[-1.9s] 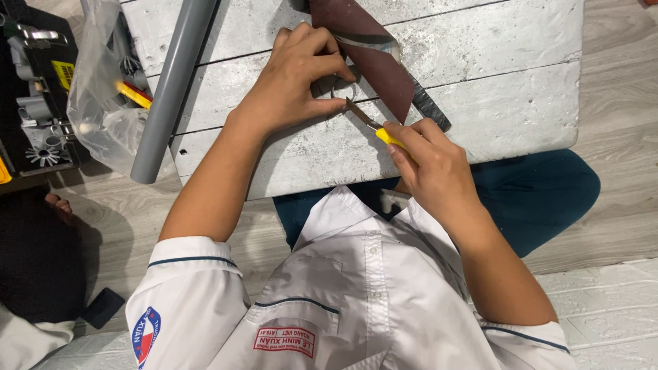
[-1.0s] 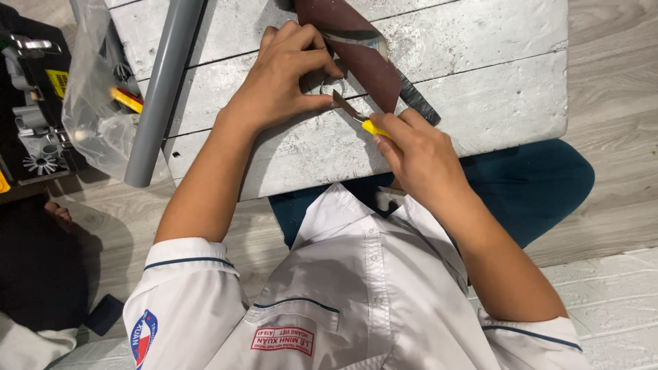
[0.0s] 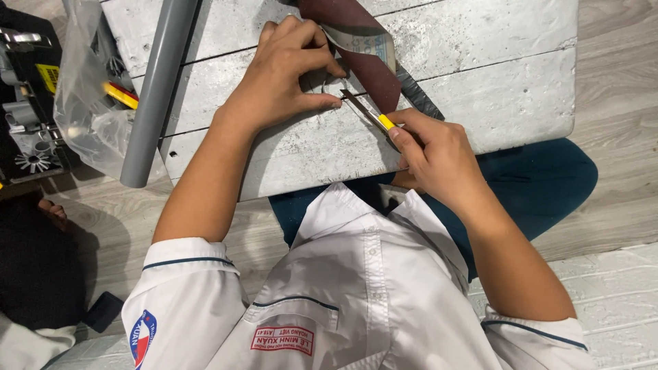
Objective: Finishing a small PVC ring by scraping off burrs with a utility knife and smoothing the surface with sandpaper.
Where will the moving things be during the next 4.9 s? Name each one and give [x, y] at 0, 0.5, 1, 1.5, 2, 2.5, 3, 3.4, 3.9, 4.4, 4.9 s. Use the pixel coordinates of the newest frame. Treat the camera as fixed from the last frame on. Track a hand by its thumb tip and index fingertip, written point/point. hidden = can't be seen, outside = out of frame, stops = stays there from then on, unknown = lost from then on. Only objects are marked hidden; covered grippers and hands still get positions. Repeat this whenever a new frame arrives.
small gray PVC ring: [335, 85] [335, 86] [334, 86] [335, 86] [336, 86] [335, 87] [329, 87] [315, 114] [324, 130] [319, 89] [319, 89]
yellow utility knife: [388, 124] [387, 123] [381, 121] [381, 124] [388, 124] [378, 128] [448, 90] [439, 68] [443, 87] stops
long metal saw blade with black taped handle: [410, 88] [410, 88] [410, 88] [410, 88] [410, 88] [410, 88] [410, 88] [410, 88] [417, 77] [436, 89] [390, 142]
left hand: [339, 110]/[339, 77] [340, 109]/[339, 75] [339, 112]/[340, 75] [338, 110]/[339, 74] [338, 111]/[337, 75] [339, 110]/[339, 73] [335, 108]/[334, 77] [310, 136]/[327, 95] [328, 157]/[338, 113] [320, 104]/[331, 75] [321, 106]/[326, 77]
right hand: [395, 131]/[384, 121] [397, 130]/[384, 122] [388, 132]/[385, 121] [389, 124]/[382, 129] [397, 132]/[393, 124] [388, 139]/[387, 126] [447, 96]/[459, 82] [421, 93]/[438, 78] [438, 108]/[442, 95] [491, 165]/[489, 162] [452, 201]/[450, 196]

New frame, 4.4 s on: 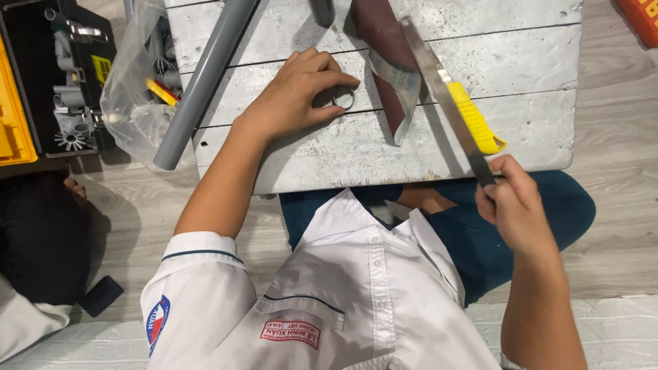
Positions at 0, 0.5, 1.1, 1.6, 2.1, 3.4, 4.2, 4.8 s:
long metal saw blade with black taped handle: [448, 106] [403, 152] [399, 153] [397, 160] [394, 153] [402, 156] [389, 147] [400, 157]
right hand: [494, 184]/[492, 180] [455, 214]/[454, 210] [456, 212]/[456, 209] [450, 215]/[450, 214] [448, 212]/[450, 207] [454, 214]/[459, 215] [440, 212]/[445, 215] [455, 220]/[457, 220]

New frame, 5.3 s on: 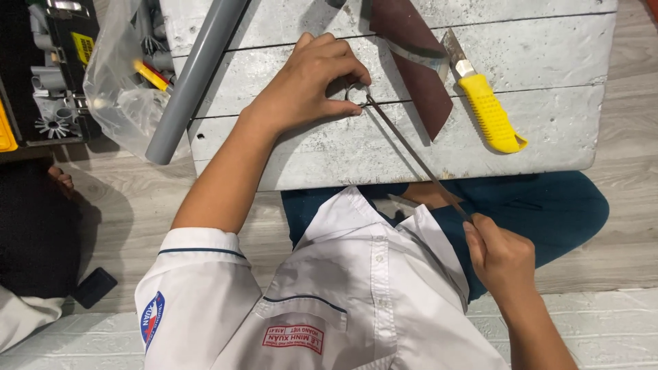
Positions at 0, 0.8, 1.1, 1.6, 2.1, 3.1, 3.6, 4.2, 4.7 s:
small gray PVC ring: [358, 95] [358, 92] [357, 92] [359, 132] [355, 95] [357, 89] stops
yellow utility knife: [483, 101] [483, 101] [483, 101] [483, 101] [482, 94] [405, 144] [413, 141] [423, 133] [417, 132]
long metal saw blade with black taped handle: [415, 156] [407, 152] [484, 157] [513, 49] [534, 60] stops
left hand: [360, 117]/[364, 85] [364, 118]/[363, 83] [361, 117]/[362, 86] [355, 155]/[349, 137] [357, 114]/[364, 88] [360, 107]/[368, 79] [360, 107]/[369, 80] [359, 108]/[369, 80] [360, 108]/[372, 88]
right hand: [471, 225]/[474, 223] [458, 221]/[463, 223] [505, 233]/[508, 227] [521, 113]/[545, 104] [479, 115]/[489, 76] [405, 162]/[402, 136] [412, 154]/[406, 131] [431, 148]/[424, 132] [425, 145]/[417, 132]

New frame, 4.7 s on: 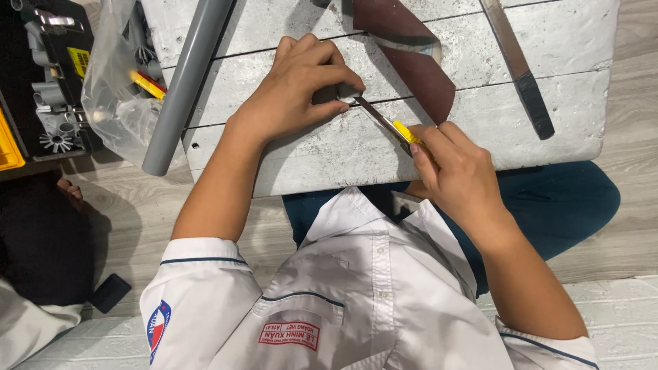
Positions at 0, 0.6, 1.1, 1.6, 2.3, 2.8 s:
small gray PVC ring: [350, 95] [349, 94] [348, 103] [406, 173] [340, 129] [341, 130]
yellow utility knife: [407, 136] [406, 139] [484, 146] [483, 175] [506, 72] [474, 88]
curled maroon sandpaper: [405, 47] [405, 47] [405, 47] [405, 47] [405, 47] [379, 47]
left hand: [350, 113]/[360, 92] [351, 113]/[361, 91] [351, 118]/[360, 98] [398, 196]/[394, 181] [347, 140]/[344, 111] [353, 150]/[342, 109]
right hand: [419, 146]/[410, 134] [419, 148]/[411, 138] [478, 153]/[478, 138] [423, 192]/[455, 169] [494, 85]/[508, 63] [375, 111]/[392, 63]

